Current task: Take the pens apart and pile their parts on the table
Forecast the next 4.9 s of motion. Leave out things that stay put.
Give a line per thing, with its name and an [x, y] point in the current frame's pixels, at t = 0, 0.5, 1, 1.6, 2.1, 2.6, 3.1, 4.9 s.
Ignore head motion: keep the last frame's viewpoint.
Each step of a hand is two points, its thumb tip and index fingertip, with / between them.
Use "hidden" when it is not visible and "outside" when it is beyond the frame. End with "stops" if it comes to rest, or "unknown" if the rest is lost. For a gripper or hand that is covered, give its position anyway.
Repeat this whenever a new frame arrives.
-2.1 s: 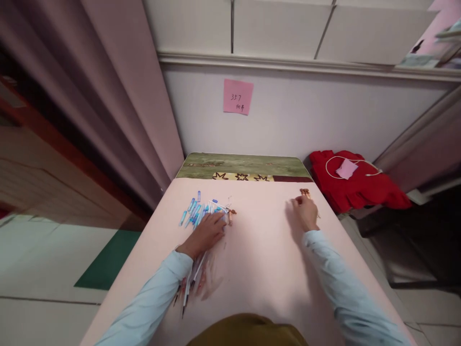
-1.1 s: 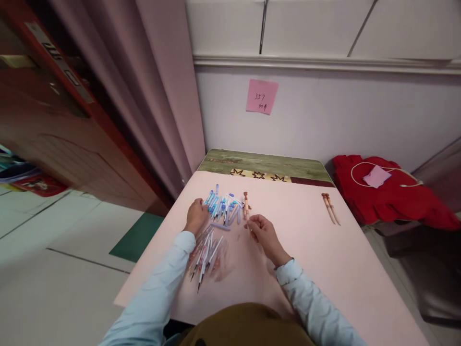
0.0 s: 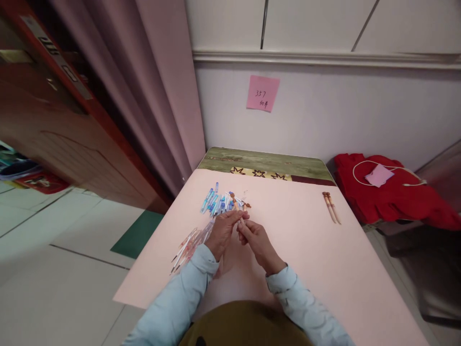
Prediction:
peach pen with brown top: [238, 210] [242, 209] [242, 209] [233, 191] [236, 187] [221, 188] [231, 189] hidden
peach pen with brown top: [329, 208] [329, 208] [329, 208] [329, 208] [329, 208] [329, 208] [329, 208] [319, 200]
peach pen with brown top: [333, 208] [333, 208] [333, 208] [333, 208] [333, 208] [333, 208] [333, 208] [324, 200]
peach pen barrel: hidden hidden hidden [257, 211] [256, 206] [261, 220] [257, 213] [288, 201]
left hand: [243, 211]/[249, 217] [243, 209]/[244, 213] [243, 204]/[242, 211] [239, 197]/[238, 201] [243, 197]/[241, 201] [231, 193]/[229, 199] [235, 199]/[234, 203] [226, 207]/[224, 212]
right hand: [240, 222]/[240, 234] [242, 221]/[242, 226] [242, 222]/[247, 228] [258, 212]/[258, 213] [255, 206]/[256, 209] [257, 214]/[256, 217] [251, 208]/[251, 209] [320, 206]/[323, 213]

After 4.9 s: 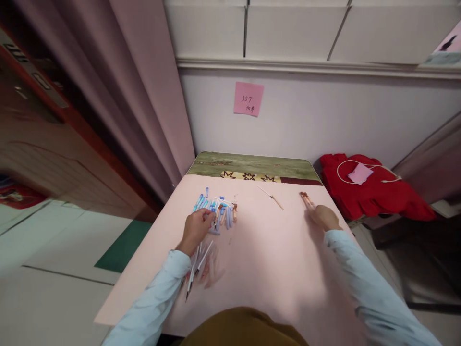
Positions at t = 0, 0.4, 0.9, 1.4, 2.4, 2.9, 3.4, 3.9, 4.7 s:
peach pen with brown top: [305, 201] [224, 228] [225, 233] [236, 224] [223, 222] [226, 216] [225, 221] [226, 221] [225, 217]
peach pen with brown top: [310, 201] [227, 227] [229, 232] [239, 224] [227, 220] [230, 215] [230, 221] [232, 218] [232, 214]
left hand: [215, 214]/[214, 219] [224, 204]/[227, 208] [230, 204]/[234, 208] [195, 198]/[194, 194] [230, 211]/[233, 212] [234, 210]/[235, 212] stops
right hand: [307, 207]/[311, 212] [228, 236]/[230, 238] [229, 239]/[234, 249] [241, 227]/[238, 236] [228, 224]/[223, 232] [229, 223]/[228, 233] [232, 225]/[232, 239] [233, 224]/[236, 231] [234, 223]/[234, 228]

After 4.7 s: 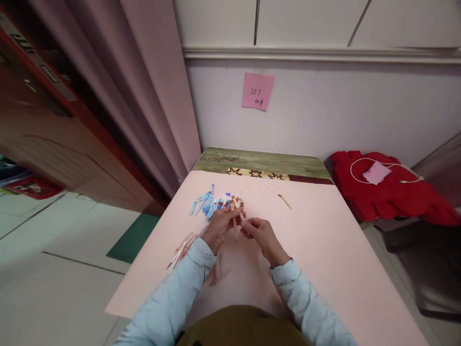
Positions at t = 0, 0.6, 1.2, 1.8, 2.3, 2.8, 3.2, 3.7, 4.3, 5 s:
peach pen with brown top: [233, 216] [232, 219] [232, 218] [226, 219] [222, 219] [230, 221] [236, 222] [247, 232] [242, 230] [242, 225]
peach pen with brown top: [241, 213] [239, 215] [239, 214] [220, 202] [216, 204] hidden hidden hidden hidden hidden
left hand: [242, 210]/[243, 212] [238, 209]/[240, 210] [239, 207]/[239, 208] [230, 208]/[231, 209] [225, 207]/[226, 208] [231, 208]/[234, 209] [236, 210]/[238, 210] [227, 212]/[221, 217] [240, 216]/[245, 222] [240, 217]/[246, 219]
right hand: [241, 222]/[241, 226] [240, 221]/[244, 227] [241, 221]/[244, 225] [248, 213]/[247, 213] [255, 231]/[258, 238] [241, 218]/[241, 222] [239, 224]/[235, 230] [248, 229]/[245, 235] [245, 231]/[238, 238] [246, 230]/[243, 242]

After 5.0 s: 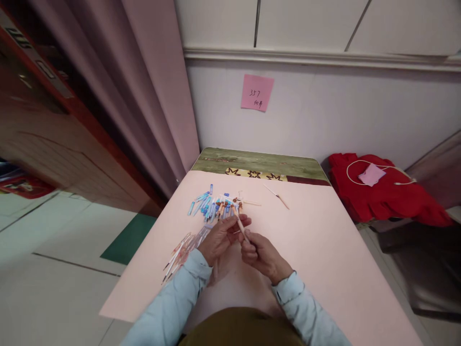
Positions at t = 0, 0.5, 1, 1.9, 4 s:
peach pen with brown top: [241, 225] [240, 234] [240, 226] [228, 196] hidden
left hand: [239, 218]/[245, 220] [241, 219]/[242, 223] [240, 215]/[241, 219] [237, 197]/[233, 203] [203, 200]/[202, 195]
right hand: [245, 230]/[242, 242] [237, 236]/[237, 246] [239, 228]/[240, 234] [254, 217]/[257, 222] [249, 213]/[252, 214]

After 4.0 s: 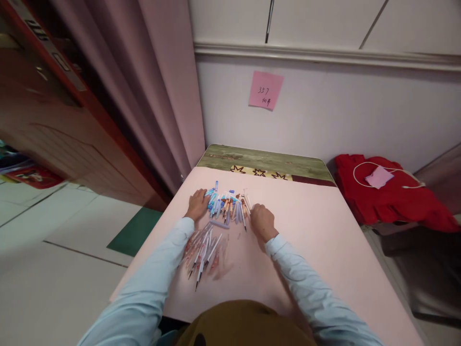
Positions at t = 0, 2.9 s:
right hand: [254, 210]/[256, 211] [274, 231]/[271, 234]

